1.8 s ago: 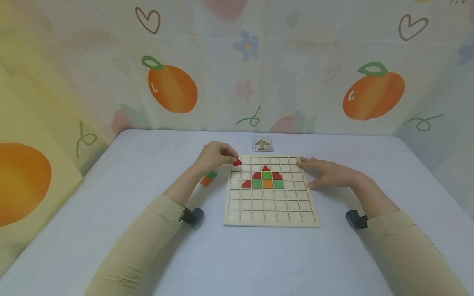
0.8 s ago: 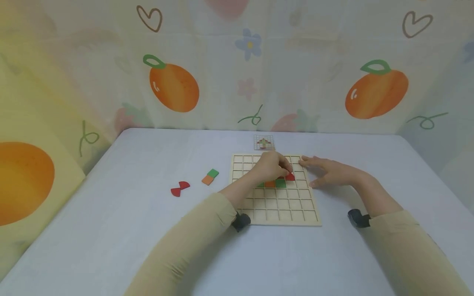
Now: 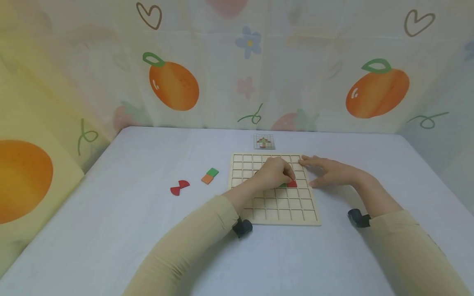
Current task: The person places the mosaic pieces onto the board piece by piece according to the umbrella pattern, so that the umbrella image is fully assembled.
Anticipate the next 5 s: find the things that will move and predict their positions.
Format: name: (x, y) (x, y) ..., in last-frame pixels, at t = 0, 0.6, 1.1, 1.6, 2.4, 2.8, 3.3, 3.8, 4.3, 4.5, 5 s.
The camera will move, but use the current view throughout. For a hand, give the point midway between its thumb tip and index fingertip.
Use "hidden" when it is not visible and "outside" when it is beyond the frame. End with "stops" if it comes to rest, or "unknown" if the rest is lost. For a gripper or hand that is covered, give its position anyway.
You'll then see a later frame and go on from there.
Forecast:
left hand: (288, 180) (288, 181) (287, 179) (279, 168) (233, 157) (214, 161) (210, 168) stops

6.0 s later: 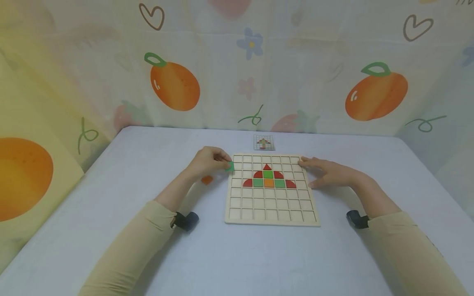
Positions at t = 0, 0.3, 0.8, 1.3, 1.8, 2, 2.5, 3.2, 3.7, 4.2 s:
green square mosaic piece: (230, 167) (243, 172) (265, 186) (270, 192) stops
left hand: (226, 164) (240, 168) (260, 181) (266, 187) (266, 188) (266, 189) (266, 188) (247, 172) (215, 163) (204, 170)

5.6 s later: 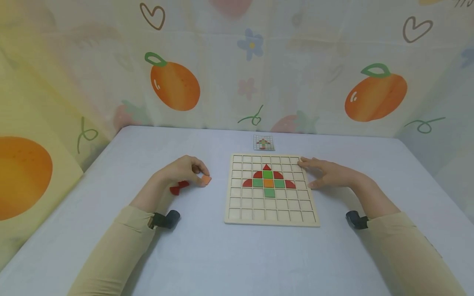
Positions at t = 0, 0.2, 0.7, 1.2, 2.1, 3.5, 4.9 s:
orange square mosaic piece: (207, 179) (206, 179) (206, 177) (205, 175) (230, 175) (270, 202) (271, 203)
left hand: (202, 179) (202, 179) (203, 178) (204, 174) (226, 172) (265, 198) (265, 200)

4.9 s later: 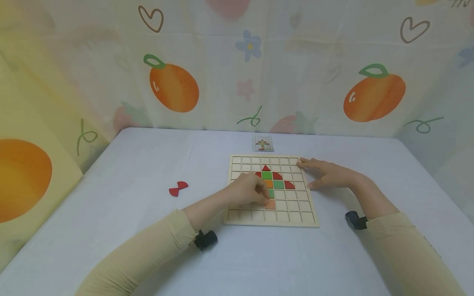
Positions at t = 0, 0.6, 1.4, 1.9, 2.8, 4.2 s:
left hand: (264, 201) (253, 194) (205, 172) (186, 173) (183, 185) (185, 178)

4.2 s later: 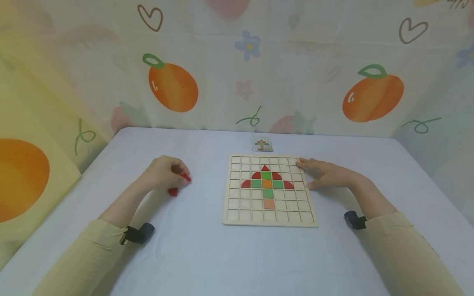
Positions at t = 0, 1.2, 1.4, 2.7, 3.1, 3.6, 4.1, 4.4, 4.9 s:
red quarter-circle mosaic piece: (186, 178) (231, 178) (243, 184) (269, 216) stops
left hand: (184, 178) (229, 177) (240, 181) (269, 210) (270, 211) (269, 212) (268, 210) (260, 200) (225, 180)

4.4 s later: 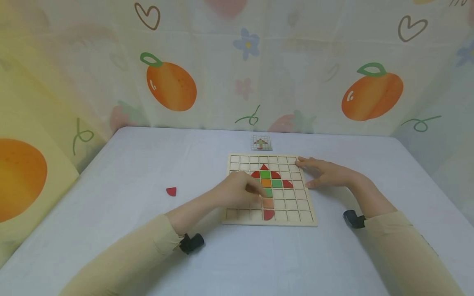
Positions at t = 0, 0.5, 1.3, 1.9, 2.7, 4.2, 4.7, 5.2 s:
red quarter-circle mosaic piece: (172, 192) (172, 192) (172, 192) (172, 192) (173, 191) (201, 187) (232, 197) (249, 210)
left hand: (259, 199) (224, 180) (176, 178) (171, 189) (171, 191) (199, 187) (229, 195) (246, 207)

